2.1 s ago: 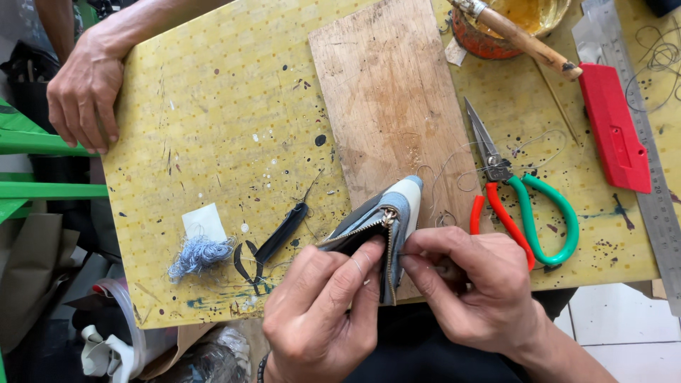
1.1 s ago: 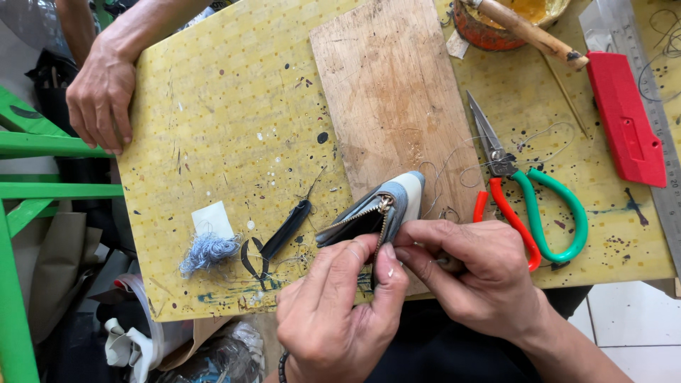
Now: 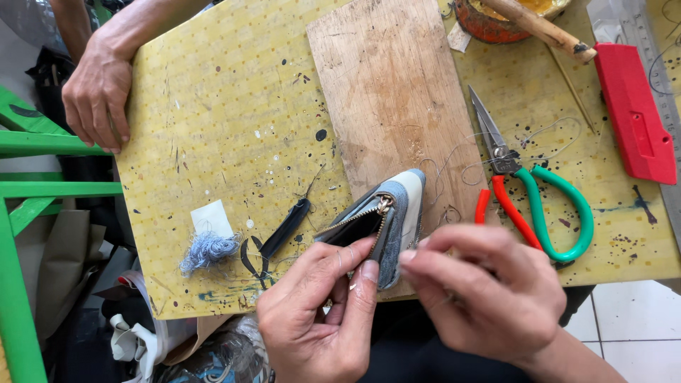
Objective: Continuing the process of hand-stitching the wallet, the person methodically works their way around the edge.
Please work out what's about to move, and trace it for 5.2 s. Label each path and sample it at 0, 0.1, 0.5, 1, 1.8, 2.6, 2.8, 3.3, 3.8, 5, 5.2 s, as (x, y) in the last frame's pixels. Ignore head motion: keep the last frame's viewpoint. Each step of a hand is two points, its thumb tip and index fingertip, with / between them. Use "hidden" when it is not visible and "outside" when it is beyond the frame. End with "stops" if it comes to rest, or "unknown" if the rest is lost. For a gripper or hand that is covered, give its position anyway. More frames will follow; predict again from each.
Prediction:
blue, white and black zip wallet: (381, 221) (381, 220) (379, 220) (377, 221) (385, 216) (384, 212) (388, 212) (389, 211) (397, 216) (389, 224) (386, 220)
needle with pale stitching thread: (447, 181) (445, 182) (443, 182) (435, 188) (445, 182) (446, 177) (447, 183) (444, 186) (442, 161) (435, 160) (433, 159)
wooden-handled awl: (431, 276) (429, 279) (420, 290) hidden hidden hidden hidden hidden hidden hidden hidden
left hand: (375, 270)/(373, 244) (376, 269)/(374, 246) (374, 268)/(374, 245) (377, 270)/(379, 249) (388, 268)/(385, 246) (390, 265)/(380, 235) (387, 262)/(383, 241) (393, 266)/(389, 244) (410, 281)/(416, 257) (381, 296)/(407, 279) (388, 288)/(394, 272)
right hand: (407, 267)/(409, 255) (403, 274)/(397, 262) (401, 287)/(407, 275) (392, 282)/(403, 267) (417, 261)/(416, 248) (443, 282)/(423, 242) (429, 284)/(421, 247) (426, 279)/(414, 254) (438, 282)/(437, 282) (439, 284)/(437, 279) (432, 270)/(434, 267)

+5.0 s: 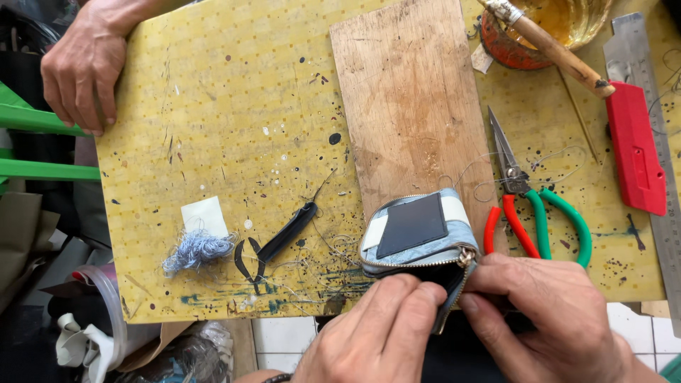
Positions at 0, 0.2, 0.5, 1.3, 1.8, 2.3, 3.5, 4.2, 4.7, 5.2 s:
blue, white and black zip wallet: (420, 239) (419, 235) (409, 227) (417, 234) (395, 240) (394, 244) (400, 234) (406, 240) (405, 235) (402, 231)
needle with pale stitching thread: (473, 179) (473, 178) (466, 195) (467, 206) (451, 212) (446, 211) (453, 197) (457, 239) (463, 235) (464, 242)
wooden-handled awl: hidden hidden hidden (508, 282) (509, 299) (510, 316) hidden (524, 251) (510, 281) (493, 318)
left hand: (413, 314)/(441, 297) (427, 306)/(433, 290) (440, 313)/(441, 290) (447, 309)/(421, 283) (434, 321)/(406, 271) (400, 306)/(387, 297) (400, 302)/(410, 275) (411, 295)/(409, 275) (427, 296)/(411, 263) (415, 292)/(400, 259)
right hand: (469, 303)/(466, 297) (460, 288)/(462, 285) (455, 279)/(454, 276) (456, 283)/(459, 265) (463, 292)/(463, 280) (473, 333)/(446, 278) (432, 277)/(438, 270) (494, 237)/(499, 235) (534, 221)/(540, 214) (453, 322)/(460, 325)

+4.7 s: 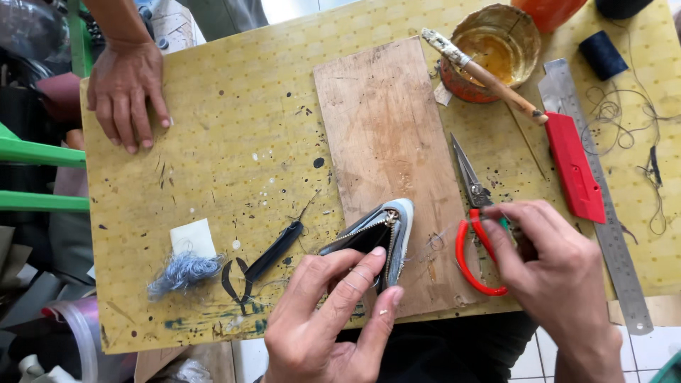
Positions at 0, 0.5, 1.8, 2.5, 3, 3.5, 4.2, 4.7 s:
blue, white and black zip wallet: (378, 236) (375, 233) (304, 221) (301, 228) (315, 239) (322, 248) (347, 259) (351, 261)
needle with pale stitching thread: (433, 245) (430, 245) hidden hidden (391, 248) (409, 255) (412, 235) (418, 238)
wooden-handled awl: (472, 279) (457, 311) hidden hidden (423, 266) (466, 270) (420, 310) (427, 309)
left hand: (398, 289)/(383, 260) (388, 286)/(374, 257) (313, 238)/(303, 249) (306, 246)/(299, 253) (342, 281)/(328, 258) (340, 282)/(344, 274) (342, 294)/(350, 281) (343, 301)/(358, 284)
right hand: (492, 229)/(496, 222) (423, 315)/(431, 320) unknown

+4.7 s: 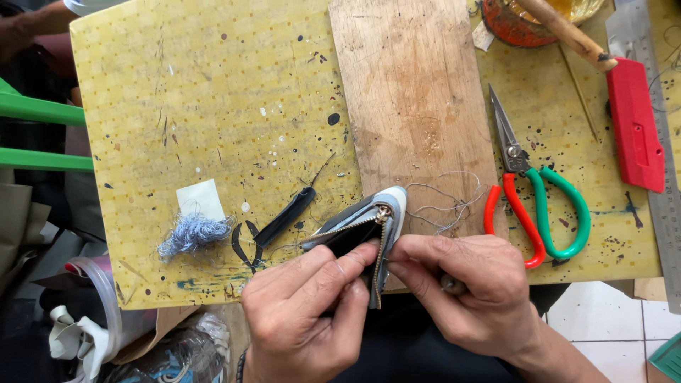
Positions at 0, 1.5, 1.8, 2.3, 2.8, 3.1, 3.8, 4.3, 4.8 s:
blue, white and black zip wallet: (367, 229) (363, 224) (367, 224) (370, 223) (374, 221) (389, 226) (401, 236) (404, 239) (422, 236)
needle with pale stitching thread: (445, 204) (432, 199) (437, 195) (442, 194) (443, 194) (445, 188) (362, 276) (307, 246) (293, 220)
left hand: (357, 273)/(375, 254) (365, 274)/(368, 258) (388, 282)/(394, 263) (376, 275)/(379, 261) (388, 275)/(390, 258) (407, 287)/(420, 265) (332, 288)/(300, 304) (181, 225)/(187, 247) (377, 298)/(400, 268)
right hand: (395, 272)/(396, 259) (406, 287)/(391, 271) (421, 290)/(413, 271) (413, 287)/(400, 274) (420, 287)/(410, 272) (436, 292)/(437, 277) (444, 277)/(440, 276) (455, 276)/(449, 274) (463, 271)/(458, 268)

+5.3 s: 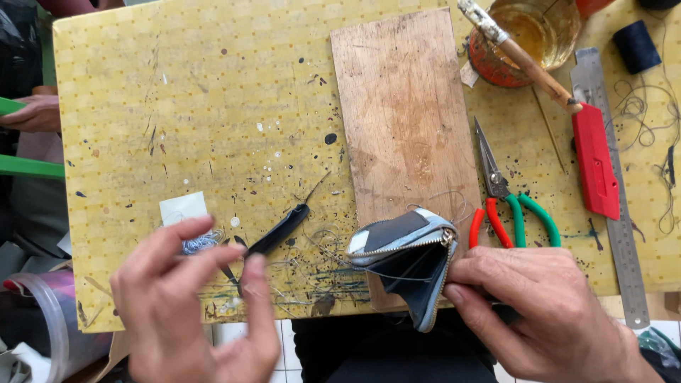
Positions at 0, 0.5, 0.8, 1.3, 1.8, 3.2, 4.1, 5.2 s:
blue, white and black zip wallet: (410, 257) (408, 253) (408, 251) (407, 253) (413, 239) (415, 245) (407, 241) (418, 238)
needle with pale stitching thread: (330, 266) (427, 306) (322, 240) (458, 215) (454, 226) (469, 212) (462, 219) (469, 209)
left hand: (274, 260)/(264, 251) (411, 377)/outside (380, 307)/(417, 290) (406, 306)/(410, 301) (429, 311)/(423, 284) (460, 324)/(428, 274) (421, 298)/(423, 277) (435, 299)/(444, 277)
right hand: (452, 293)/(456, 294) (449, 300)/(452, 299) (448, 300)/(445, 300) (441, 295)/(439, 292) (458, 287)/(458, 282) (441, 280)/(444, 270) (453, 312)/(435, 288) (467, 307)/(453, 289)

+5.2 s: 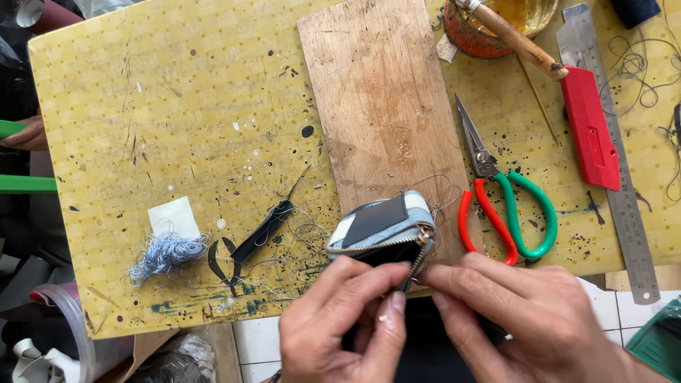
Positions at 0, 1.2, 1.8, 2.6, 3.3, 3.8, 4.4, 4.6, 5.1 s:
blue, white and black zip wallet: (385, 232) (374, 239) (374, 229) (376, 230) (365, 229) (369, 234) (364, 238) (352, 250) (299, 232)
needle with pale stitching thread: (438, 197) (413, 197) (431, 205) (435, 203) (426, 201) (476, 198) (433, 217) (424, 208) (429, 263)
wooden-handled awl: hidden hidden hidden hidden (478, 294) (663, 199) (503, 254) (470, 268) (585, 278)
left hand: (402, 296)/(410, 272) (380, 310)/(402, 281) (397, 297)/(392, 270) (396, 292)/(391, 268) (387, 299)/(383, 269) (392, 297)/(364, 296) (350, 279)/(346, 270) (333, 283)/(334, 277) (279, 270)/(284, 269)
right hand: (440, 300)/(426, 282) (425, 294)/(427, 286) (440, 267)/(438, 263) (420, 291)/(426, 287) (442, 317)/(425, 276) (608, 171)/(640, 119) (456, 251)/(454, 249) (419, 283)/(416, 255) (544, 290)/(540, 282)

